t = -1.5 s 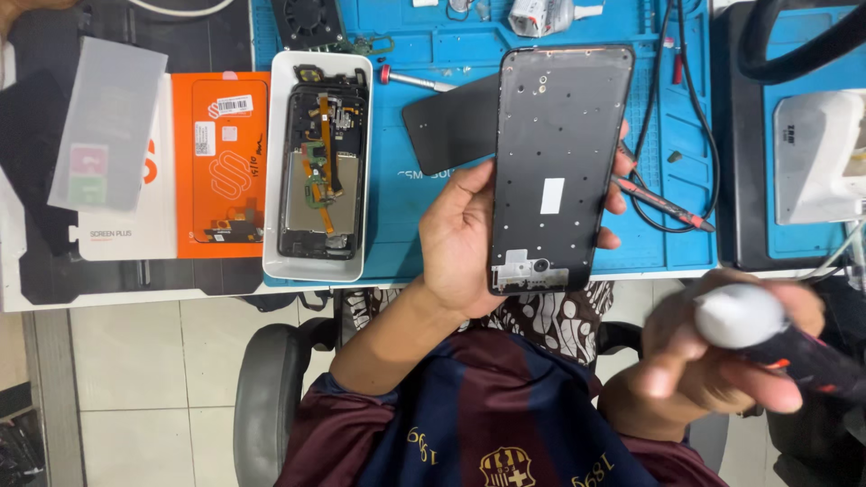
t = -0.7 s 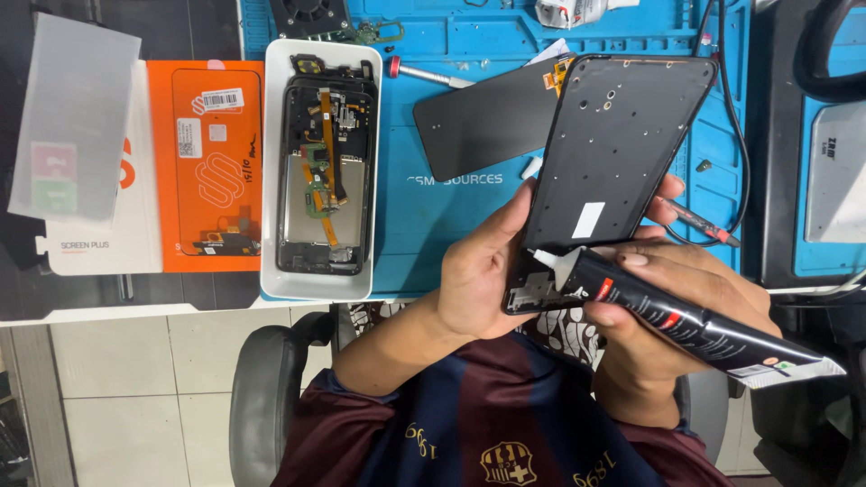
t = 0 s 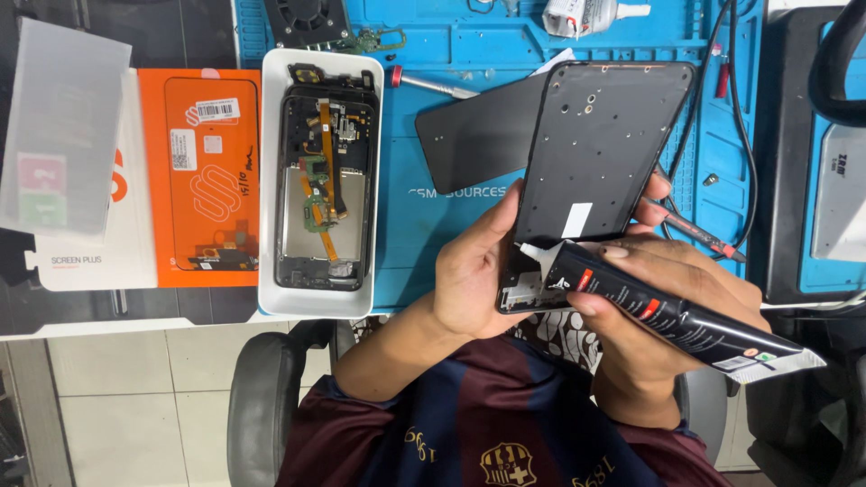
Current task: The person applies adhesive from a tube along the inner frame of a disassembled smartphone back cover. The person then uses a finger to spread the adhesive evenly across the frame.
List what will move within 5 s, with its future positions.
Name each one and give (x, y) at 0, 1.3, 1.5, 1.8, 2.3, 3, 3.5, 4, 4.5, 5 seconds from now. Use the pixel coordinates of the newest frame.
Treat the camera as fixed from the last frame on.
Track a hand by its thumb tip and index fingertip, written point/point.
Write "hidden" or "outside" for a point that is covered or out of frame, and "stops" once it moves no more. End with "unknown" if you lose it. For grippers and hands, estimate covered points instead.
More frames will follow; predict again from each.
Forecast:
left hand: (512, 179)/(620, 165) (516, 185)/(616, 165) (516, 182)/(617, 168) (518, 184)/(618, 170) (516, 180)/(618, 163) (516, 183)/(606, 177) (512, 185)/(611, 165) (510, 183)/(611, 172) (512, 181)/(614, 174) (512, 187)/(607, 168)
right hand: (572, 293)/(626, 249) (569, 294)/(615, 247) (568, 295)/(614, 254) (570, 290)/(616, 249) (570, 294)/(615, 253) (567, 300)/(609, 261) (559, 311)/(597, 270) (552, 314)/(581, 286) (560, 305)/(594, 266) (564, 304)/(597, 262)

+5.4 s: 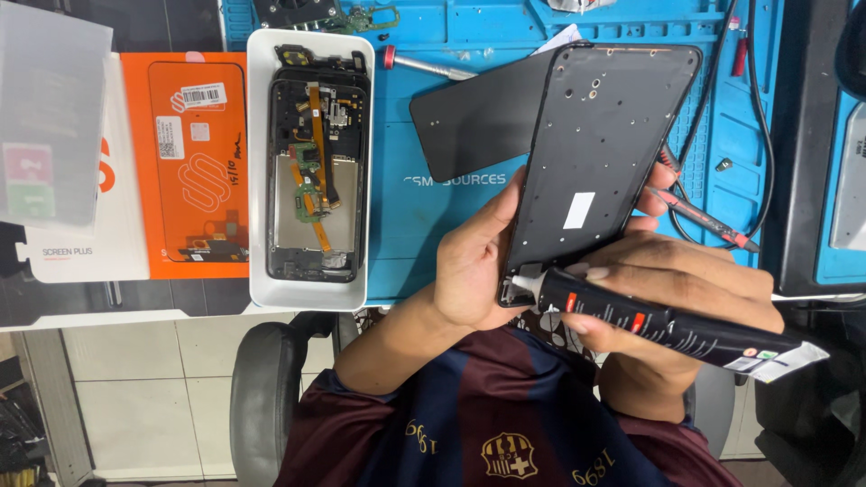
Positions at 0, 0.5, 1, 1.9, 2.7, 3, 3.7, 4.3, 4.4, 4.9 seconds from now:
black adhesive tube: (663, 323) (660, 325) (656, 330) (652, 328) (648, 331) (644, 336) (641, 336) (641, 345) (642, 347) (672, 352)
left hand: (515, 175)/(626, 161) (515, 177)/(625, 156) (515, 178)/(619, 157) (511, 176)/(616, 152) (510, 177)/(611, 157) (510, 176)/(610, 149) (510, 170)/(621, 145) (512, 159)/(618, 149) (511, 161)/(615, 147) (514, 158)/(622, 158)
right hand: (568, 312)/(600, 265) (564, 314)/(598, 268) (559, 319)/(589, 270) (557, 320)/(585, 275) (547, 298)/(580, 264) (544, 325)/(574, 281) (545, 329)/(569, 281) (541, 347)/(572, 305) (544, 343)/(571, 307) (577, 334)/(611, 297)

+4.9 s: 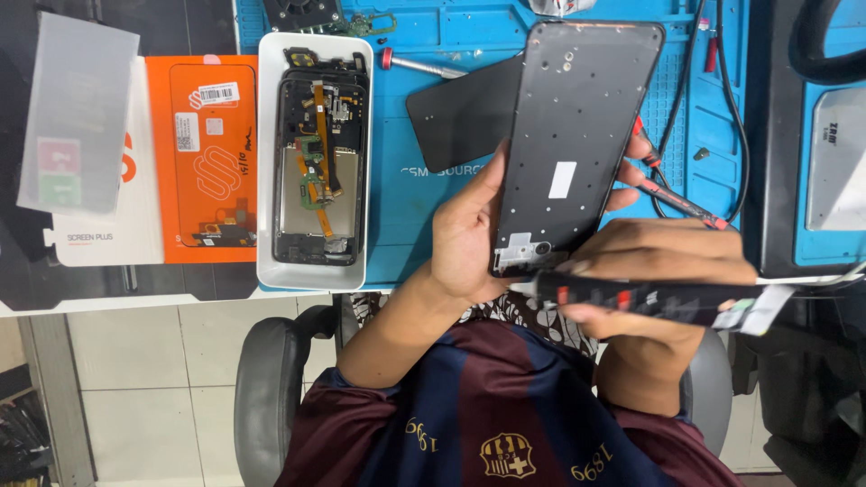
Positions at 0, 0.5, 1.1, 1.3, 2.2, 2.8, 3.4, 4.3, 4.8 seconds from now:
black smartphone frame: (572, 145) (434, 160) (434, 251) (427, 268) (434, 285) (434, 287) (431, 280) (433, 259) (465, 182)
black adhesive tube: (647, 299) (685, 257) (663, 278) (654, 286) (637, 297) (634, 295) (632, 295) (634, 292) (645, 299)
left hand: (499, 135)/(597, 132) (379, 250)/(480, 109) (396, 347)/(500, 178) (396, 350)/(492, 188) (386, 350)/(496, 211) (382, 354)/(495, 216) (374, 352)/(497, 210) (384, 338)/(507, 187) (387, 264)/(552, 144)
right hand: (560, 288)/(591, 256) (653, 278)/(657, 223) (613, 280)/(626, 245) (607, 298)/(611, 251) (568, 298)/(581, 261) (565, 296)/(577, 261) (564, 299)/(574, 264) (561, 290)/(580, 255) (570, 295)/(589, 258)

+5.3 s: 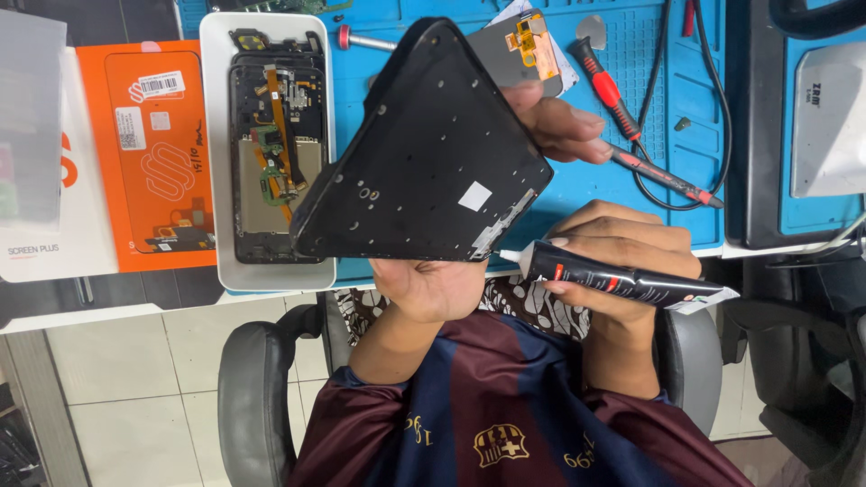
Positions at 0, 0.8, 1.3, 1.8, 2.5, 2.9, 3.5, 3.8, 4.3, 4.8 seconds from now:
black adhesive tube: (617, 280) (621, 275) (619, 275) (617, 278) (626, 272) (631, 268) (622, 272) (622, 275) (629, 269) (635, 267)
right hand: (540, 282)/(563, 243) (542, 274)/(564, 239) (539, 271)/(562, 238) (542, 274)/(564, 241) (546, 266)/(570, 232) (548, 263)/(573, 232) (544, 267)/(569, 237) (543, 269)/(568, 236) (549, 265)/(573, 231) (551, 262)/(576, 229)

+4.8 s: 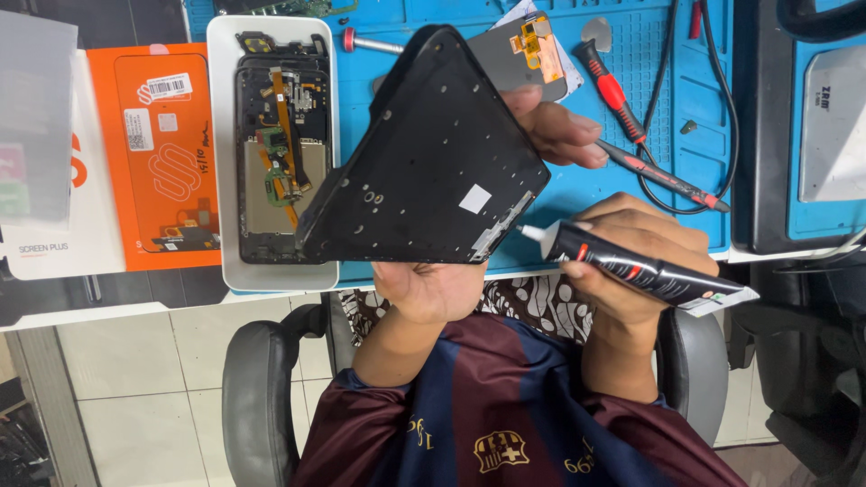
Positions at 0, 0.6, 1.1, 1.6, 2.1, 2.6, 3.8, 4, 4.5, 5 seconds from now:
black smartphone frame: (429, 166) (430, 167) (429, 166) (422, 150) (392, 116) (395, 112) (419, 138) stops
black adhesive tube: (637, 268) (632, 271) (637, 267) (663, 257) (658, 183) (649, 165) (606, 225) stops
left hand: (348, 269)/(520, 122) (355, 273)/(526, 110) (352, 271)/(527, 114) (350, 237)/(517, 99) (322, 161)/(421, 76) (336, 169)/(409, 85) (359, 198)/(423, 111) stops
right hand: (552, 262)/(578, 229) (555, 266)/(580, 234) (559, 258)/(585, 227) (585, 249)/(605, 219) (595, 192)/(596, 165) (580, 183)/(590, 161) (548, 236)/(567, 221) (549, 235)/(568, 219) (550, 235)/(572, 218) (552, 232)/(576, 210)

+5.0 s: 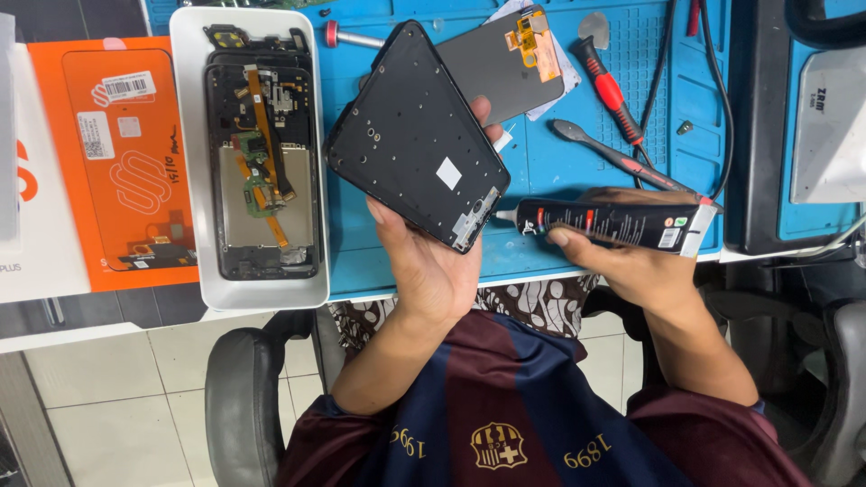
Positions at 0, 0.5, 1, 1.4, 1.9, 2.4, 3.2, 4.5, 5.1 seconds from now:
black adhesive tube: (612, 225) (614, 221) (618, 217) (617, 221) (615, 220) (611, 205) (614, 197) (625, 191) (628, 190)
left hand: (363, 209)/(421, 112) (363, 210)/(419, 114) (365, 208)/(423, 113) (364, 207)/(424, 104) (365, 208)/(424, 105) (357, 190)/(428, 95) (356, 190)/(429, 94) (350, 192)/(424, 95) (354, 197)/(425, 95)
right hand: (552, 234)/(576, 211) (555, 232)/(577, 210) (559, 223)/(576, 201) (558, 234)/(577, 217) (559, 231)/(571, 211) (557, 222)/(569, 214) (564, 209)/(583, 180) (576, 203)/(594, 163) (575, 201)/(591, 168)

